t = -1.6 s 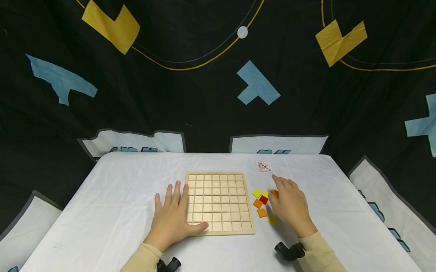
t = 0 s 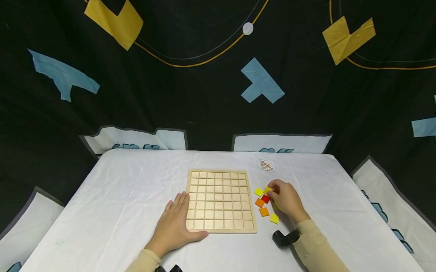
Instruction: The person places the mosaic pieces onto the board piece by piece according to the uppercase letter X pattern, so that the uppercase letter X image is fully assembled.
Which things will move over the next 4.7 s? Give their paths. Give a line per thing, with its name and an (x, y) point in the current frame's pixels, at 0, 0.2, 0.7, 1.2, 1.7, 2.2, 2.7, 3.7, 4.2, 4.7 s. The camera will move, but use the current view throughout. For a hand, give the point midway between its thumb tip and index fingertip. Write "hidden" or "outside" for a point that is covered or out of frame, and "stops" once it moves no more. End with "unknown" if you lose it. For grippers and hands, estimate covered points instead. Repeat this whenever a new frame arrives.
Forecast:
yellow square tile: (268, 190) (261, 185) (238, 181) stops
yellow square tile: (259, 192) (259, 192) (259, 192) (259, 192) (259, 192) (259, 192) (256, 187) (227, 189) stops
right hand: (262, 190) (255, 184) (233, 180) (230, 180) (240, 178) (254, 187) (250, 188) (225, 189) (260, 189) (258, 194)

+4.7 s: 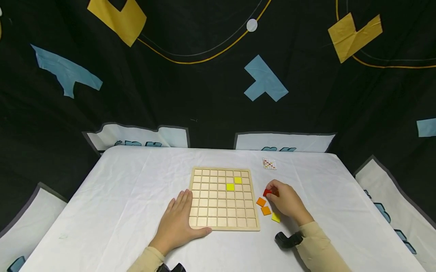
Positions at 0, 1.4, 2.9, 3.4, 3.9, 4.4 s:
red square tile: (267, 193) (222, 194) stops
yellow square tile: (280, 205) (280, 205) (276, 204) (256, 194) (215, 199) (211, 203)
right hand: (260, 193) (217, 196) (269, 205) (250, 194) (210, 199) (207, 204)

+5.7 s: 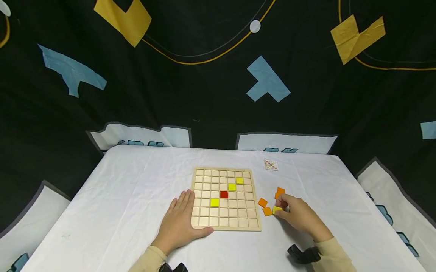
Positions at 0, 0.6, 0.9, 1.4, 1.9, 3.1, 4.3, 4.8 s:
yellow square tile: (277, 210) (222, 204) (206, 208) stops
orange square tile: (262, 202) (262, 202) (262, 202) (262, 202) (262, 202) (217, 180) (207, 179) (207, 179)
right hand: (270, 210) (217, 205) (200, 208) (201, 212) (248, 196) (211, 180) (211, 182) (259, 183)

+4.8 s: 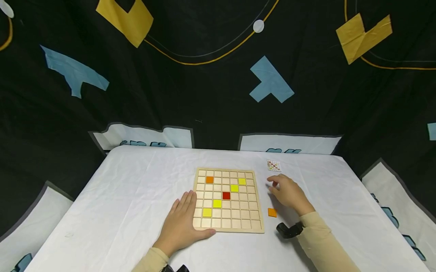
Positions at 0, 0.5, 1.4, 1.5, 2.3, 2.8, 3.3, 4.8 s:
orange square tile: (281, 198) (281, 197) (274, 193) (266, 189) (217, 186) stops
orange square tile: (272, 212) (272, 212) (272, 212) (272, 212) (272, 212) (272, 212) hidden (236, 204)
right hand: (262, 184) (273, 198) (265, 193) (257, 189) (210, 185) (213, 186) (250, 196) (230, 204)

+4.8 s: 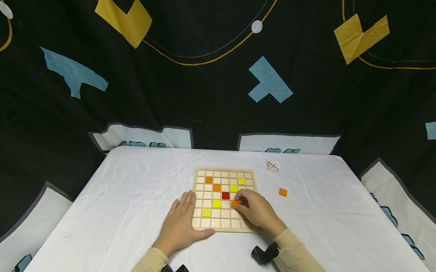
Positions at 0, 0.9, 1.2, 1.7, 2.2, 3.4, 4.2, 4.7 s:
orange square tile: (283, 192) (283, 192) (283, 192) (281, 196) (277, 197) (246, 210) (244, 213) (244, 213)
right hand: (230, 204) (251, 199) (271, 191) (273, 196) (270, 198) (237, 209) stops

